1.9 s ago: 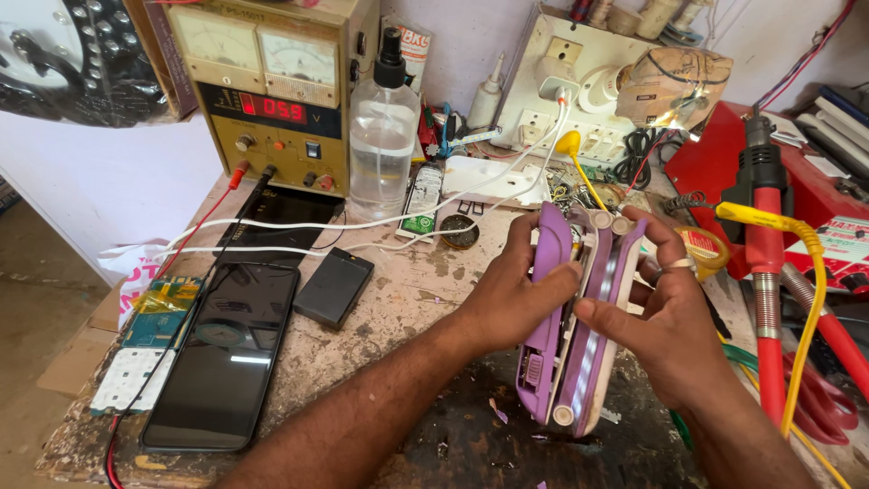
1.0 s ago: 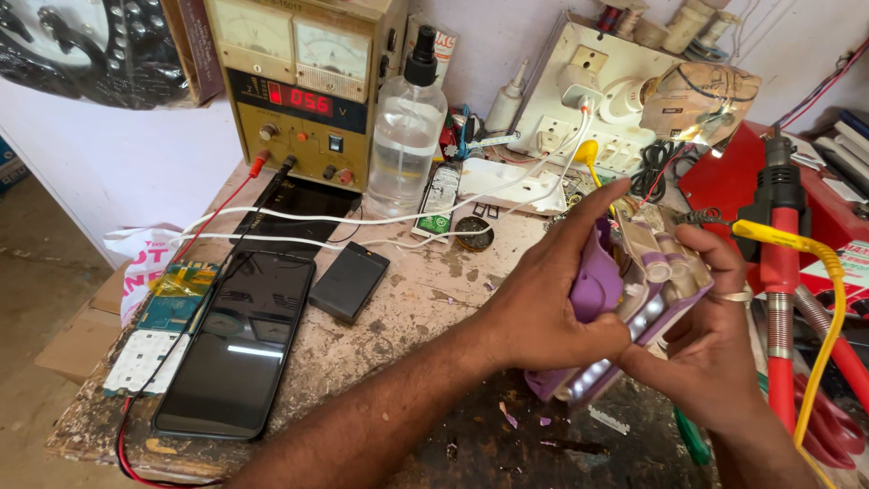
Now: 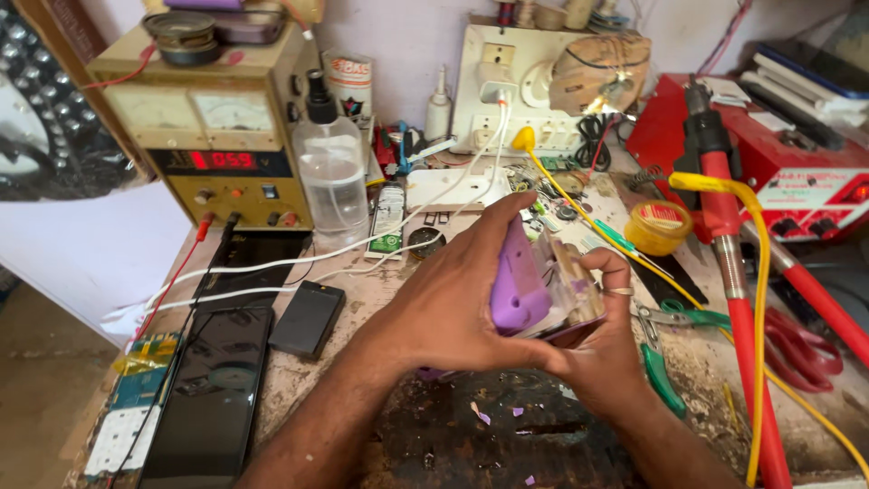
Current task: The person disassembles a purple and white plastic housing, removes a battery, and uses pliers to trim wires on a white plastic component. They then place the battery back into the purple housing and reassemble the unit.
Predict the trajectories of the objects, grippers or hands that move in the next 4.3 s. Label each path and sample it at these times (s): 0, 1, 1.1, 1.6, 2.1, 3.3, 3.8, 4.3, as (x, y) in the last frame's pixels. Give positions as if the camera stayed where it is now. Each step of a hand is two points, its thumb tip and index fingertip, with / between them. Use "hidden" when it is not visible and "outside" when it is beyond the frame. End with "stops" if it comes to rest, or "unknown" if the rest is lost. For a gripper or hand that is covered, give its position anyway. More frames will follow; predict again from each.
purple plastic housing half: (513, 288) (499, 303) (485, 266) (441, 274) (448, 279) (496, 231) stops
white housing half with LED strip: (568, 292) (529, 321) (523, 302) (492, 267) (504, 271) (543, 244) (544, 238) (550, 246)
left hand: (550, 358)/(523, 189) (497, 348)/(527, 235) (502, 308)/(511, 200) (471, 226)/(444, 179) (471, 232)/(450, 184) (526, 270)/(494, 222) (521, 265)/(496, 227) (513, 270)/(500, 238)
right hand: (529, 347)/(581, 264) (506, 361)/(510, 271) (515, 337)/(527, 251) (472, 333)/(479, 241) (487, 330)/(474, 271) (518, 291)/(520, 252) (514, 286)/(519, 252) (532, 294)/(527, 235)

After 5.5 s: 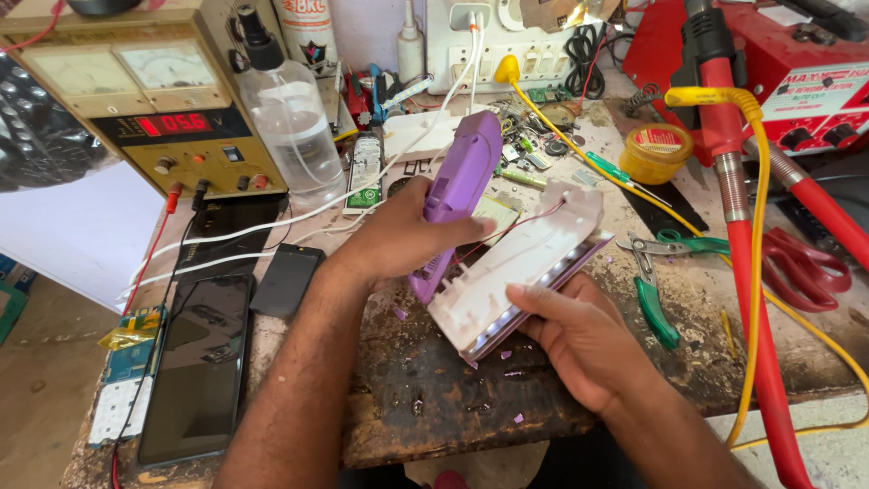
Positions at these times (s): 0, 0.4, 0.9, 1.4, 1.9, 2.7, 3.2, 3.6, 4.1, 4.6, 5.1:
purple plastic housing half: (456, 197) (454, 192) (458, 185) (468, 210) (435, 227) stops
white housing half with LED strip: (519, 274) (494, 306) (483, 336) (483, 336) (495, 316) (490, 298) (488, 298) (488, 297) (488, 298) (494, 298) (501, 294)
flat silver battery with yellow edge: (496, 217) (487, 228) (483, 226) (486, 233) stops
green-handled cutting pliers: (656, 268) (656, 268) (656, 268) (647, 275) (623, 254) (542, 243) (531, 247) (531, 246) (544, 257) (552, 257) (538, 255)
left hand: (482, 229)/(444, 204) (479, 243)/(429, 195) (469, 245)/(410, 179) (499, 264)/(448, 226) (487, 395)/(411, 296) (489, 364)/(435, 272) (485, 356)/(432, 270) (484, 358)/(434, 271) (480, 357)/(434, 273) (480, 363)/(435, 276) (489, 360)/(442, 271)
right hand: (519, 286)/(508, 264) (538, 326)/(535, 285) (617, 351)/(623, 310) (677, 362)/(685, 236) (698, 324)/(621, 211) (647, 262)/(585, 245) (646, 256)/(607, 237) (648, 259)/(615, 242) (642, 244)/(614, 231) (651, 254)/(615, 237) (644, 251)/(638, 228)

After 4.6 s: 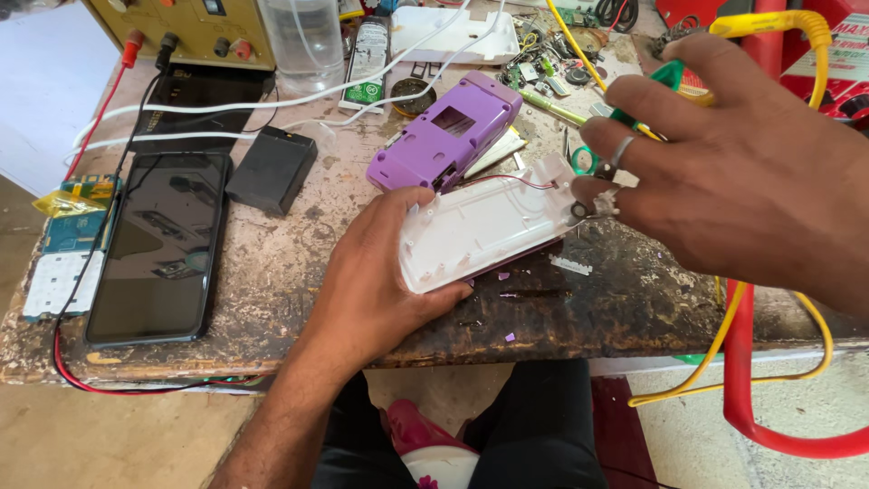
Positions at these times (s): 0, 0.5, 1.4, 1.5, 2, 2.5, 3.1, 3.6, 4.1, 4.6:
white housing half with LED strip: (486, 228) (494, 225) (503, 224) (502, 225) (513, 225) stops
green-handled cutting pliers: (604, 149) (606, 145) (605, 142) (605, 142) (622, 144) (575, 113) (556, 121) (567, 110) (557, 115) (552, 122)
left hand: (462, 293)/(428, 197) (472, 290)/(437, 193) (477, 289)/(445, 194) (477, 289)/(445, 194) (476, 290)/(448, 196) stops
right hand: (652, 201)/(619, 181) (646, 197)/(643, 174) (644, 202)/(637, 180) (657, 206)/(656, 189) (677, 162)/(624, 150) (628, 142)/(615, 124) (616, 141)/(605, 120) (632, 116)/(619, 104) (622, 136)/(608, 118) (614, 140)/(617, 127)

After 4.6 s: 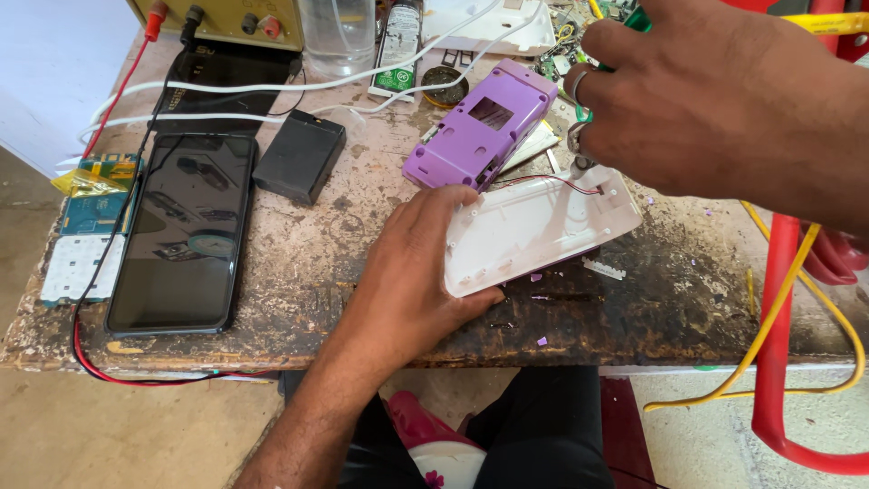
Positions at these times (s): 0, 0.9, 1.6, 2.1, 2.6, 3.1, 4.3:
white housing half with LED strip: (539, 231) (539, 228) (540, 227) (534, 230) (530, 229) (522, 237) (534, 230)
green-handled cutting pliers: (584, 120) (584, 119) (602, 101) (710, 191) (645, 229) (673, 215) (673, 215)
left hand: (495, 298)/(474, 195) (494, 296)/(473, 194) (494, 297)/(470, 195) (485, 304)/(456, 198) (474, 308)/(437, 197) (478, 315)/(432, 184) (489, 324)/(442, 189)
right hand: (647, 141)/(651, 127) (640, 136)/(644, 122) (661, 119)/(631, 105) (671, 223)/(685, 163) (620, 245)/(638, 189) (566, 218)/(572, 195) (611, 252)/(634, 183)

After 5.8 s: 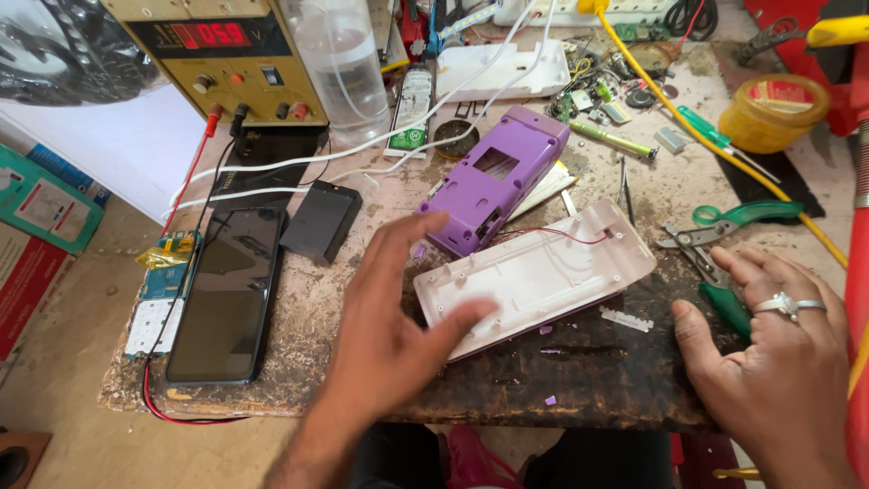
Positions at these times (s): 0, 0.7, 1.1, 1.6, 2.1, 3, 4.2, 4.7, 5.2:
purple plastic housing half: (494, 179) (519, 163) (528, 171) (516, 146) (443, 167) (478, 193) (495, 246) (502, 258) (504, 267)
white housing half with LED strip: (535, 278) (535, 278) (535, 278) (535, 278) (505, 286) (602, 234) (640, 226) stops
flat silver battery with yellow edge: (547, 189) (549, 181) (527, 162) (499, 137) (467, 109) (471, 163) (495, 243) (504, 256) (506, 264)
left hand: (504, 318)/(443, 212) (546, 210)/(491, 109) (518, 213)/(509, 111) (484, 177)/(503, 93) (466, 105)/(467, 54) (467, 170)/(430, 105) (451, 228)/(461, 208) (461, 244)/(458, 209) (468, 256)/(459, 213)
right hand: (686, 303)/(724, 262) (687, 296)/(730, 248) (675, 298)/(720, 252) (602, 311)/(652, 256) (509, 282)/(552, 206) (580, 192)/(583, 156) (529, 297)/(521, 231) (544, 304)/(531, 239) (542, 301)/(522, 239)

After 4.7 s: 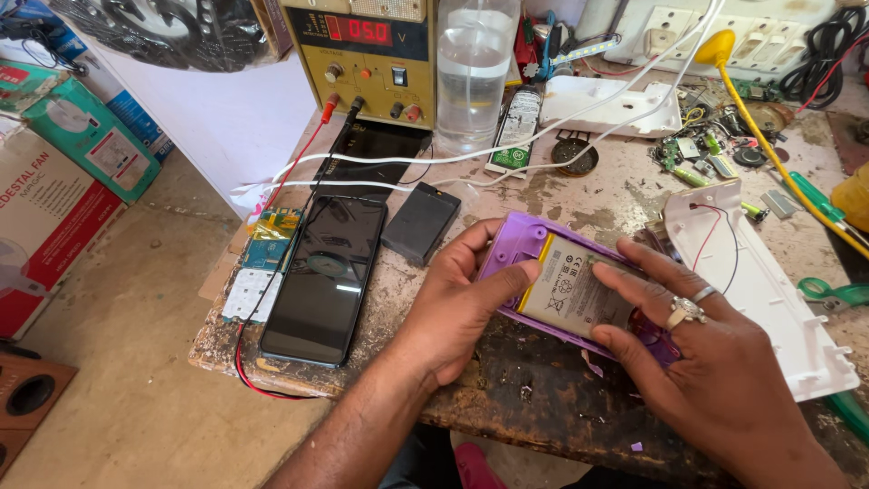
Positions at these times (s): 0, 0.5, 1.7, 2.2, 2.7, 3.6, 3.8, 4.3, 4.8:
purple plastic housing half: (577, 289) (579, 298) (575, 302) (560, 305) (553, 302) (564, 304) (568, 305) (565, 302) (576, 299)
flat silver battery with yellow edge: (577, 287) (579, 295) (565, 301) (546, 301) (542, 302) (547, 304) (546, 304) (551, 302) (552, 299)
left hand: (533, 267)/(531, 231) (536, 279)/(530, 235) (512, 290)/(513, 246) (492, 288)/(490, 247) (492, 291)/(487, 245) (531, 327)/(498, 303) (541, 316)/(492, 266) (543, 333)/(495, 243) (541, 336)/(517, 267)
right hand: (604, 342)/(604, 275) (606, 338)/(598, 274) (663, 336)/(671, 314) (553, 369)/(563, 319) (594, 339)/(632, 295) (590, 333)/(607, 296) (585, 332)/(604, 294) (588, 333)/(617, 294) (590, 330)/(619, 317)

